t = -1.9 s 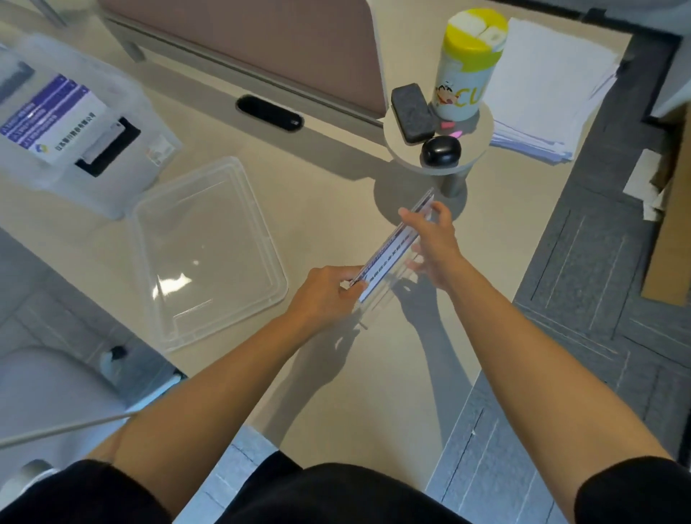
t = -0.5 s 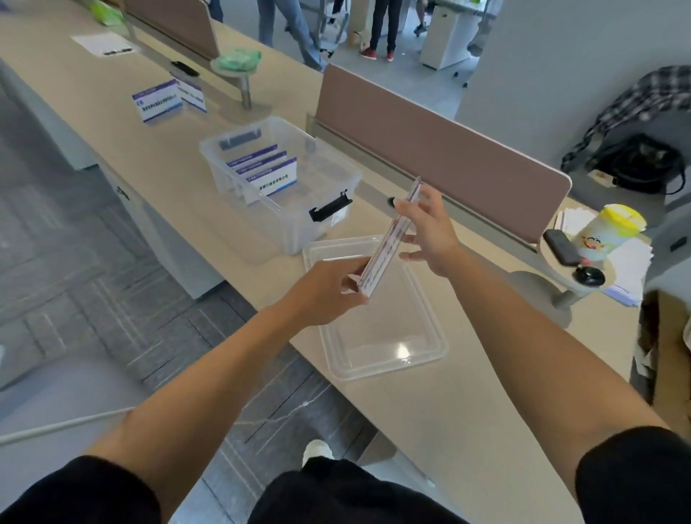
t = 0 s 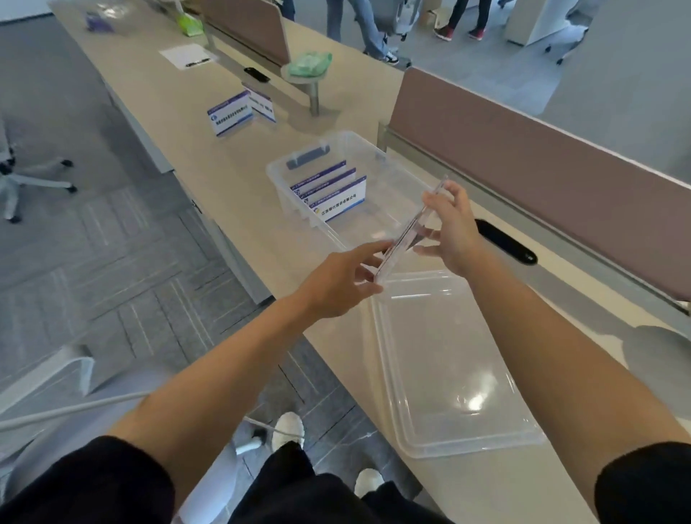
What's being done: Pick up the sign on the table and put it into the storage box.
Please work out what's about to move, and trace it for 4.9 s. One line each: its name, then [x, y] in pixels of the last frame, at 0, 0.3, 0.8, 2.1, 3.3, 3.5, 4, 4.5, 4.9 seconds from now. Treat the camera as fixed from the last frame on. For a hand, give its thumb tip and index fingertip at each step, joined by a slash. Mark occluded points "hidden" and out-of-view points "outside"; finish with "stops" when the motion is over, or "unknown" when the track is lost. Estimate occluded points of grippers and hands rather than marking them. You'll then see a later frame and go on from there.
acrylic name sign: [410, 234] [350, 190] [334, 150] [352, 211] [342, 190] stops
left hand: [381, 287]/[391, 240] [328, 244]/[347, 204] [312, 190]/[330, 160] [311, 171]/[321, 158] [313, 198]/[341, 191] stops
right hand: [422, 195]/[431, 189] [370, 163]/[384, 159] [353, 135]/[374, 137] [356, 194]/[379, 194] [330, 186]/[362, 181] [328, 185]/[360, 181] [330, 191]/[359, 181] stops

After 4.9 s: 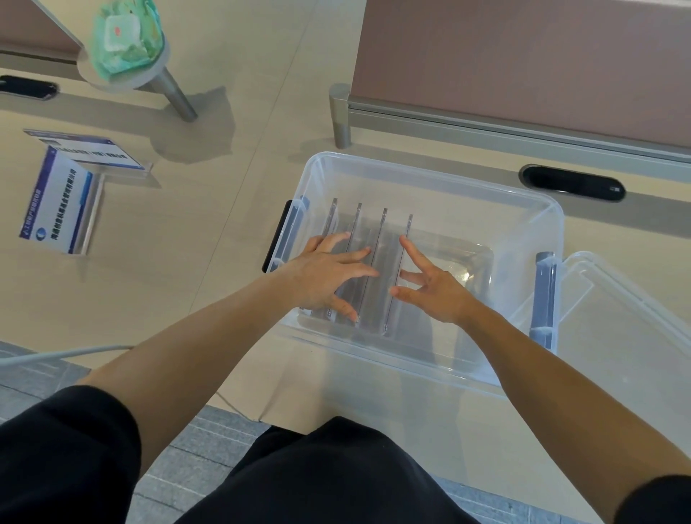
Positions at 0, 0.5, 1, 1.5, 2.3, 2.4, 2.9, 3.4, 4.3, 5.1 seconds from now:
acrylic name sign: [58, 201] [58, 201] [58, 201] [58, 201] [58, 204] [57, 204] outside [54, 198] [423, 255] [453, 268]
left hand: [360, 316]/[378, 269] [294, 262]/[299, 246] [1, 286]/[20, 278] outside [29, 235]/[43, 244] [21, 237]/[38, 242] outside [11, 286]/[15, 262] [375, 386]/[359, 241] [444, 352]/[419, 255]
right hand: [382, 286]/[397, 233] [344, 237]/[348, 233] [55, 258]/[79, 252] outside/[25, 164] [28, 164]/[51, 155] [28, 162]/[50, 151] outside outside/[18, 90] [404, 212]/[435, 138] [481, 246]/[499, 204]

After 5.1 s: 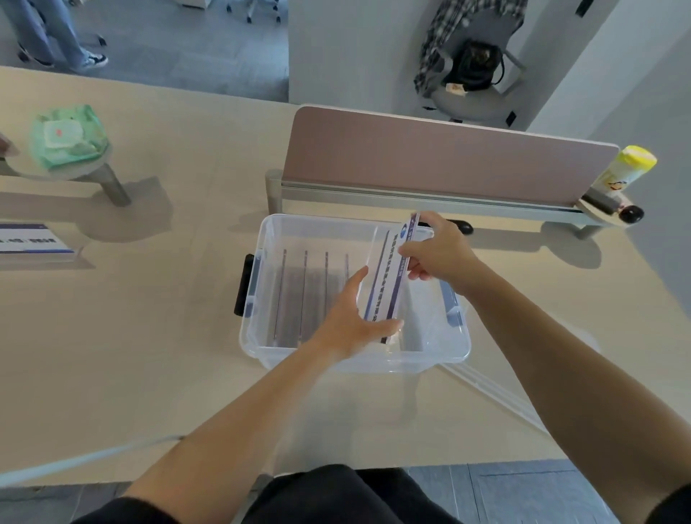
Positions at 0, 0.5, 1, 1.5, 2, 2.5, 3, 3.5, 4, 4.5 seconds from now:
acrylic name sign: [389, 277] [390, 291] [377, 308] [377, 300] [369, 305] [367, 304] [367, 318] stops
left hand: [401, 321]/[367, 266] [313, 301]/[308, 272] [298, 293]/[288, 249] [296, 290]/[280, 255] [293, 289]/[277, 254] [292, 289]/[276, 253] [291, 285]/[273, 253] [208, 302]/[207, 298] [43, 331]/[38, 333] outside
right hand: [404, 250]/[408, 225] [401, 262]/[398, 239] [382, 275]/[378, 259] [373, 315]/[372, 258] [368, 323]/[366, 261] [364, 320]/[364, 260] [362, 305]/[367, 262] [281, 254]/[282, 250] [120, 254]/[130, 251] [19, 231]/[46, 226]

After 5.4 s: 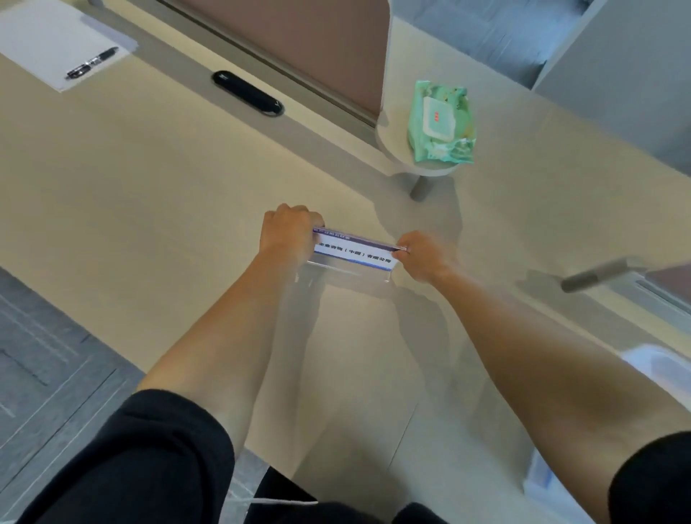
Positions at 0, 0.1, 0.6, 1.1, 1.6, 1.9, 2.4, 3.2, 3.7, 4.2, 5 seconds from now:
acrylic name sign: [354, 251] [368, 272] [551, 401] outside outside outside outside outside outside outside outside
left hand: [314, 228]/[321, 226] [325, 259]/[329, 256] [526, 417]/[519, 411] outside outside outside [656, 444]/[651, 392] [646, 437]/[643, 390] [641, 436]/[634, 395] stops
right hand: [396, 251]/[396, 255] [414, 267]/[412, 266] [630, 377]/[613, 364] outside outside outside outside outside outside outside outside

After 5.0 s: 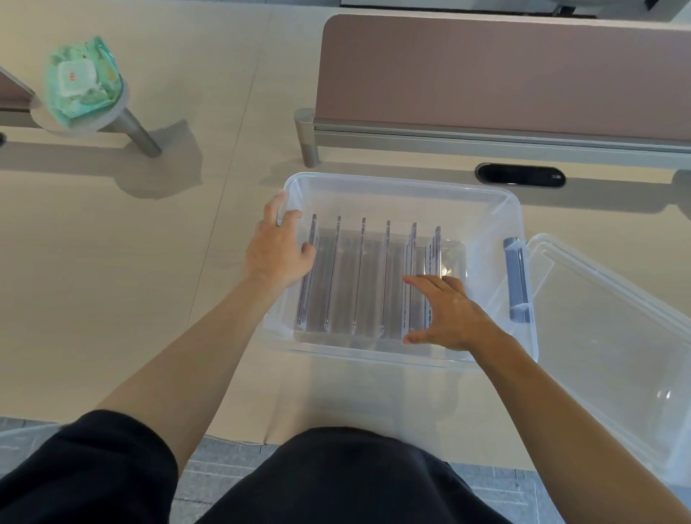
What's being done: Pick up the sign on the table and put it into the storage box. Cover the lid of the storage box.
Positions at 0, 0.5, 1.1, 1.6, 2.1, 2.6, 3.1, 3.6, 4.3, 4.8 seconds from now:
clear plastic box lid: [612, 349] [612, 349] [612, 349] [612, 349] [608, 359] [665, 350] outside outside [588, 339] [398, 298]
left hand: [305, 246]/[296, 217] [308, 250]/[299, 223] [539, 240]/[531, 202] [612, 299]/[609, 247] [584, 296]/[581, 260] [637, 274]/[625, 243] outside outside [506, 373]/[483, 340] [349, 352]/[354, 322]
right hand: [401, 337]/[406, 274] [408, 311]/[417, 259] [617, 260]/[621, 242] [659, 311]/[665, 279] [633, 320]/[644, 294] outside outside outside [621, 357]/[619, 324] [438, 362]/[448, 332]

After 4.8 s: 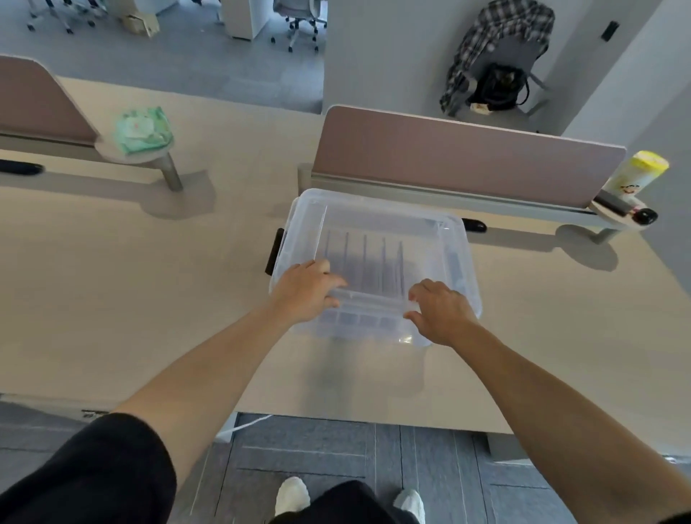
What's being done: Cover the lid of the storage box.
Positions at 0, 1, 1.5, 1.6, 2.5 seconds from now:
left hand: [341, 299]/[344, 282] [366, 256]/[350, 250] [376, 240]/[363, 213] [376, 235]/[363, 210] [300, 214]/[289, 226]
right hand: [404, 309]/[410, 292] [393, 273]/[404, 264] [379, 248]/[384, 224] [380, 242]/[383, 220] [444, 228]/[460, 236]

